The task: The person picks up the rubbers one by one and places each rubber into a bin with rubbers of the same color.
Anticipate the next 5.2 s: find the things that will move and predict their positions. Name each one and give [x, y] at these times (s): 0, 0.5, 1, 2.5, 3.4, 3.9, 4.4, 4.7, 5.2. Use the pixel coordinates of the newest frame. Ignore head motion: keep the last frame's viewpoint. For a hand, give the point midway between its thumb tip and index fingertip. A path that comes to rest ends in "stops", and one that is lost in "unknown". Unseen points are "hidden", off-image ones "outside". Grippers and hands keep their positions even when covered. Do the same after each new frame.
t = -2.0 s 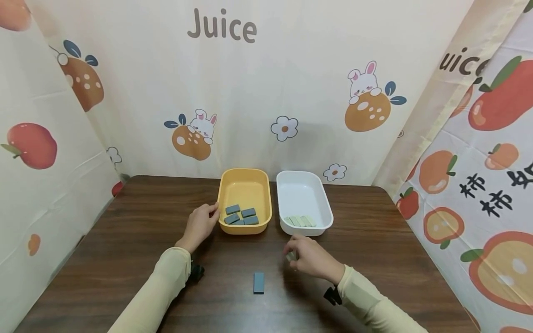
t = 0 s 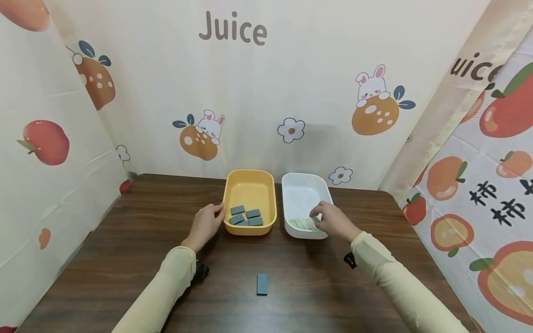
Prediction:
left hand: [223, 208] [224, 208] [223, 208] [223, 208] [223, 208] [223, 208] [223, 209] [225, 212] [236, 222]
right hand: [315, 222] [318, 217] [318, 216] [316, 208] [337, 212] [339, 219] stops

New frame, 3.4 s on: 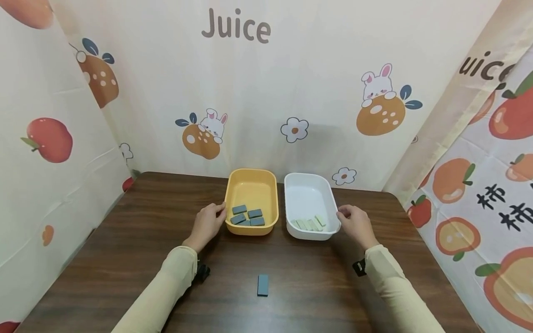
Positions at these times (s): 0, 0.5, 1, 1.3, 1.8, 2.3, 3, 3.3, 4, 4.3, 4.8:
left hand: [225, 208] [225, 208] [224, 209] [227, 211] [238, 222] [251, 240] [263, 262] [266, 272] [270, 288] [267, 294] [266, 294]
right hand: [340, 213] [342, 220] [341, 221] stops

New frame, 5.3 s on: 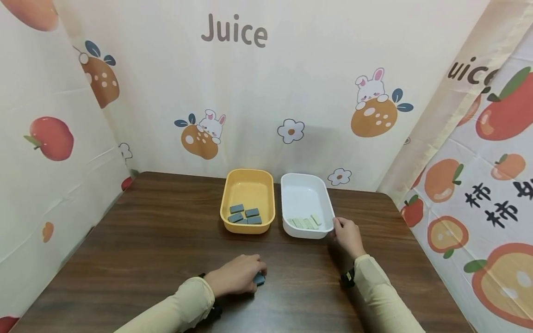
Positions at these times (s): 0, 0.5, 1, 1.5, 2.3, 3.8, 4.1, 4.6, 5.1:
dark blue-gray rubber: [259, 279] [260, 267] [258, 253] [254, 238] [247, 212] [251, 203] stops
left hand: [260, 285] [262, 270] [261, 257] [259, 240] [251, 214] [253, 203] stops

